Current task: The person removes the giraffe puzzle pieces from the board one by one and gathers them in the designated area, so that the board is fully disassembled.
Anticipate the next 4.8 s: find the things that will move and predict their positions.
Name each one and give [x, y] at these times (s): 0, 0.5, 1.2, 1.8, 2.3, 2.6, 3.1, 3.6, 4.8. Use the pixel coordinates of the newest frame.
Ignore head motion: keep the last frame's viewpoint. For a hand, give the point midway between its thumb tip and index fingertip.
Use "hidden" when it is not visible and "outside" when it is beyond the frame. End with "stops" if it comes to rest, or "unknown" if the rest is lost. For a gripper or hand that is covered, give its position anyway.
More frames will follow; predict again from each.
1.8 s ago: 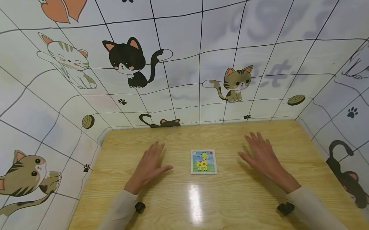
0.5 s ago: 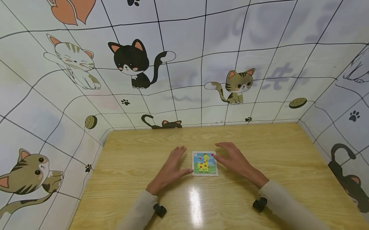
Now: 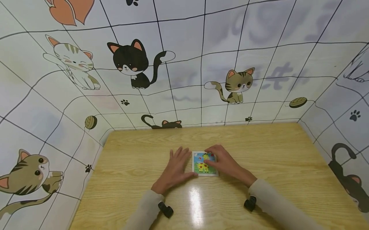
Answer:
blue puzzle piece with white cloud: [198, 156] [198, 156] [198, 156] [198, 156] [198, 156] [198, 155] [198, 155] [200, 155] [224, 150]
right hand: [207, 157] [202, 159] [200, 158] [200, 158] [200, 157] [200, 154] [201, 155] [204, 152] [229, 147]

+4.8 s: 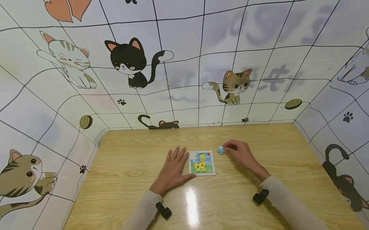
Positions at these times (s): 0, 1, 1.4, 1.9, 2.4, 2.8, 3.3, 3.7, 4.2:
right hand: [226, 148] [227, 149] [227, 149] [221, 149] [210, 153] [206, 156] stops

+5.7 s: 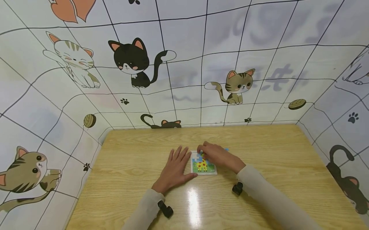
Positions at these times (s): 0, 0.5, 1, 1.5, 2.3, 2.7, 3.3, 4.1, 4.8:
puzzle piece with giraffe head: [202, 156] [203, 155] [202, 154] [210, 149] [231, 150] stops
right hand: [203, 156] [203, 154] [206, 153] [214, 147] [235, 148] stops

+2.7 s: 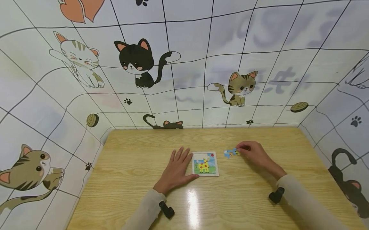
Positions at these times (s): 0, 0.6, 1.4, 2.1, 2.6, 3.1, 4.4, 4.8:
right hand: [239, 149] [239, 150] [238, 151] [237, 151] [226, 155] [219, 156] [215, 159] [215, 157]

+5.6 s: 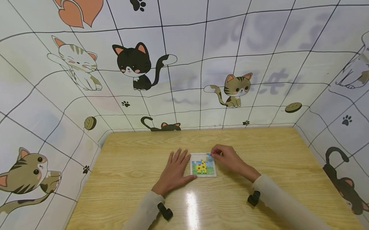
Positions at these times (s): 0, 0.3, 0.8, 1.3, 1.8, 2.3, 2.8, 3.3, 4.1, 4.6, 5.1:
blue puzzle piece with red sun: [209, 156] [217, 153] [232, 150] [240, 152] [243, 154] stops
right hand: [213, 155] [220, 152] [235, 148] [245, 150] [246, 151] [246, 151] [246, 151] [237, 153] [219, 157] [210, 160] [205, 162]

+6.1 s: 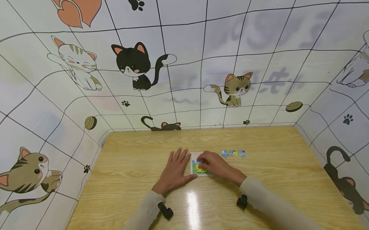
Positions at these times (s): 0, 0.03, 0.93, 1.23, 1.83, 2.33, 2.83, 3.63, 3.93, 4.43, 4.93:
blue, green and yellow puzzle piece: [196, 164] [196, 164] [196, 164] [196, 163] [199, 161] [209, 155] [218, 154] [225, 157] [226, 159] stops
right hand: [200, 164] [200, 164] [200, 164] [201, 163] [204, 160] [214, 154] [224, 153] [230, 157] [231, 158] stops

